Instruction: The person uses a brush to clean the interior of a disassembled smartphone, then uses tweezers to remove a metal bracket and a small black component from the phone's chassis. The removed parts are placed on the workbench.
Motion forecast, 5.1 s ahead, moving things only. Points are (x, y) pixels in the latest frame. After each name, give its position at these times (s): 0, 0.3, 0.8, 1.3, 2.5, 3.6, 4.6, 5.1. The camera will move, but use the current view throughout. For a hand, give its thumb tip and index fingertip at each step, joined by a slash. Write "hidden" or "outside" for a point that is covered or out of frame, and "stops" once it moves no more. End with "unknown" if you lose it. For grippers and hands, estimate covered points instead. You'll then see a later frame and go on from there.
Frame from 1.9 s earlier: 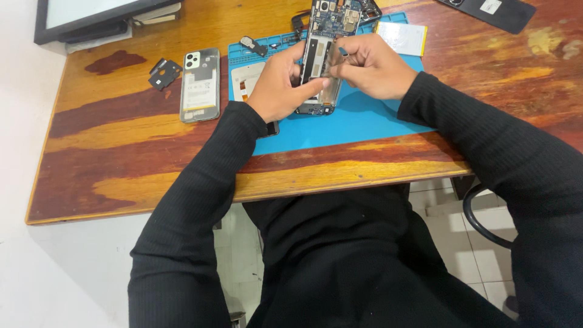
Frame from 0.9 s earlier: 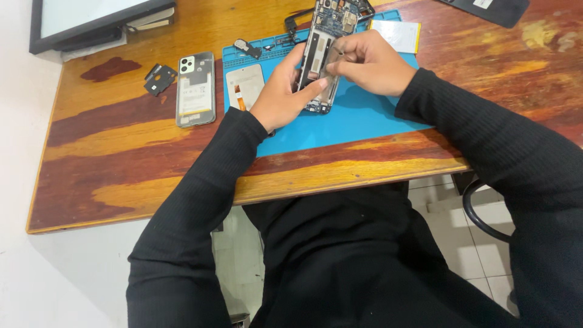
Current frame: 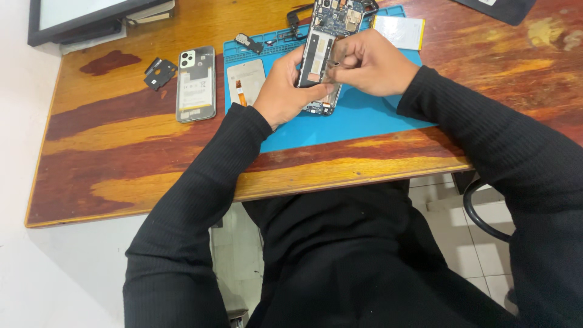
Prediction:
disassembled smartphone chassis: (325, 56) (324, 55) (322, 54) (315, 54) stops
metal tweezers: (339, 63) (339, 66) (341, 65) (345, 61) (331, 75) (332, 72) (333, 63) (339, 53)
left hand: (334, 88)/(335, 52) (335, 89)/(335, 54) (325, 83)/(326, 60) (321, 79)/(321, 53) (320, 80)/(321, 50) (320, 79)/(322, 44) (322, 79)/(322, 45) (321, 81)/(322, 36)
right hand: (329, 76)/(340, 79) (326, 77)/(331, 79) (327, 71)/(351, 81) (326, 67)/(353, 74) (331, 75)/(353, 80) (326, 74)/(337, 76) (325, 66)/(339, 73) (333, 57)/(341, 55)

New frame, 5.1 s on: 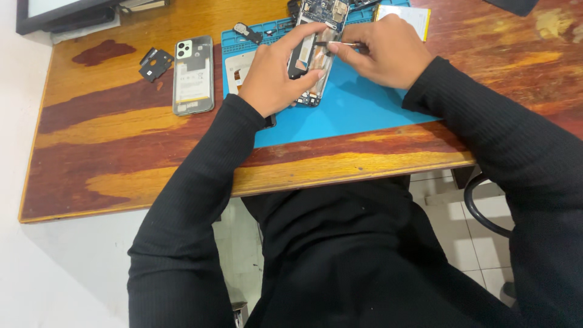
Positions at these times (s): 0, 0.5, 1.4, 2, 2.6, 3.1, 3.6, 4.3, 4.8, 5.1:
metal tweezers: (341, 44) (337, 50) (337, 52) (340, 53) (336, 68) (334, 65) (329, 75) (338, 59) (327, 63) (323, 64)
right hand: (335, 48)/(342, 47) (332, 56)/(340, 55) (331, 55)/(342, 59) (336, 60)/(329, 46) (329, 65)/(322, 53) (327, 63)/(320, 51) (329, 68)/(321, 58) (331, 58)/(322, 44) (325, 60)/(321, 51) (323, 62)/(325, 52)

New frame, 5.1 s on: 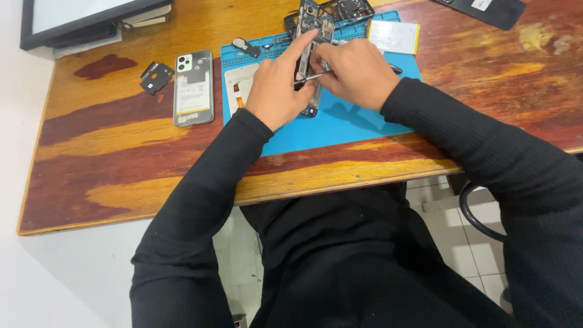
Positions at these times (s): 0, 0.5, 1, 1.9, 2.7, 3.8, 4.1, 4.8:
disassembled smartphone chassis: (310, 57) (312, 58) (311, 58) (311, 57) (313, 62) (310, 99) stops
metal tweezers: (319, 76) (329, 64) (330, 74) (332, 46) (345, 49) (334, 77) (328, 80) (329, 79)
left hand: (313, 83)/(316, 30) (315, 80)/(316, 29) (313, 83)/(314, 31) (310, 85)/(311, 30) (316, 87)/(308, 13) (308, 106)/(304, 91) stops
right hand: (319, 74)/(321, 65) (327, 66)/(322, 57) (323, 75)/(314, 64) (315, 64)/(315, 70) (333, 58)/(339, 52) (320, 101)/(330, 92) (320, 100)/(327, 96) (319, 101)/(324, 100)

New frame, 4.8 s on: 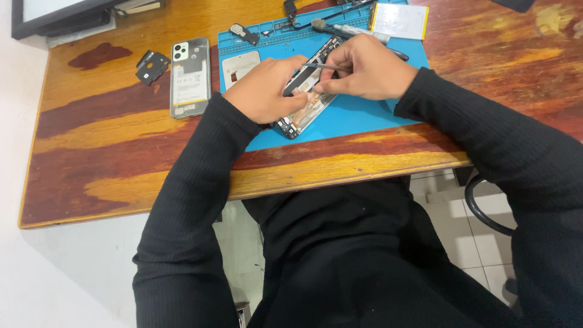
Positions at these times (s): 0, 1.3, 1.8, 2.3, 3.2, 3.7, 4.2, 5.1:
disassembled smartphone chassis: (312, 87) (314, 88) (314, 90) (315, 90) (316, 89) (315, 89) (317, 88) (305, 34)
metal tweezers: (332, 67) (335, 75) (322, 94) (318, 98) (322, 100) hidden hidden (324, 43)
left hand: (308, 96)/(305, 82) (310, 97)/(303, 81) (312, 102)/(299, 85) (310, 105)/(298, 86) (313, 100)/(299, 85) (311, 99)/(302, 84) (313, 101)/(302, 86) (307, 50)/(297, 25)
right hand: (321, 90)/(327, 89) (329, 89)/(325, 81) (326, 99)/(322, 89) (323, 103)/(326, 92) (329, 100)/(322, 92) (331, 99)/(329, 89) (331, 98)/(335, 91) (334, 47)/(341, 50)

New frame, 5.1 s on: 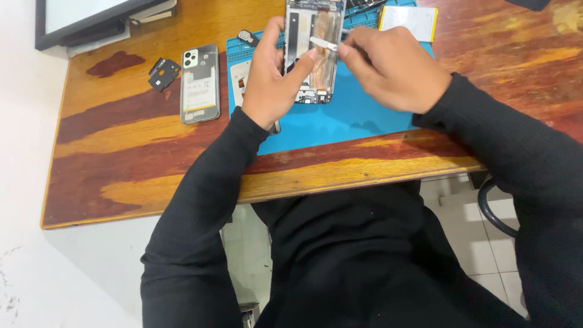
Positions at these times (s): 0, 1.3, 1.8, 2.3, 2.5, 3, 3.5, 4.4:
left hand: (314, 54)/(305, 30) (317, 60)/(315, 42) (313, 51)/(304, 23) (316, 56)/(313, 34) (317, 57)/(314, 36) (318, 56)/(314, 36) (318, 55)/(313, 35) (320, 57)/(312, 29)
right hand: (342, 51)/(348, 53) (333, 60)/(358, 83) (333, 48)/(362, 73) (330, 51)/(360, 80) (330, 54)/(359, 82) (329, 55)/(359, 84) (329, 51)/(353, 74) (332, 52)/(358, 77)

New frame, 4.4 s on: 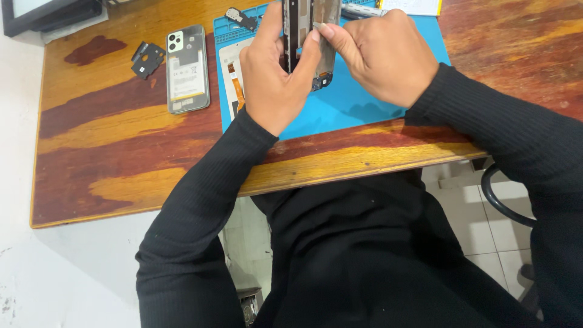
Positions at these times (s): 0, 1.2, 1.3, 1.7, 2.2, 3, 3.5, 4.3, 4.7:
metal tweezers: hidden (349, 48) (350, 49) (357, 57) (351, 52) (352, 38) (351, 50) (349, 43) (335, 57)
left hand: (315, 37)/(306, 5) (319, 40)/outside (320, 40)/outside (324, 44)/(307, 2) (316, 47)/(306, 13) (326, 49)/outside (326, 55)/(310, 11) (324, 63)/(308, 11) (325, 64)/(311, 13)
right hand: (328, 31)/(357, 57) (345, 38)/(326, 24) (345, 37)/(327, 22) (358, 36)/(328, 25) (355, 42)/(329, 33) (341, 36)/(328, 18) (351, 46)/(329, 34) (336, 50)/(326, 30) (336, 50)/(336, 35)

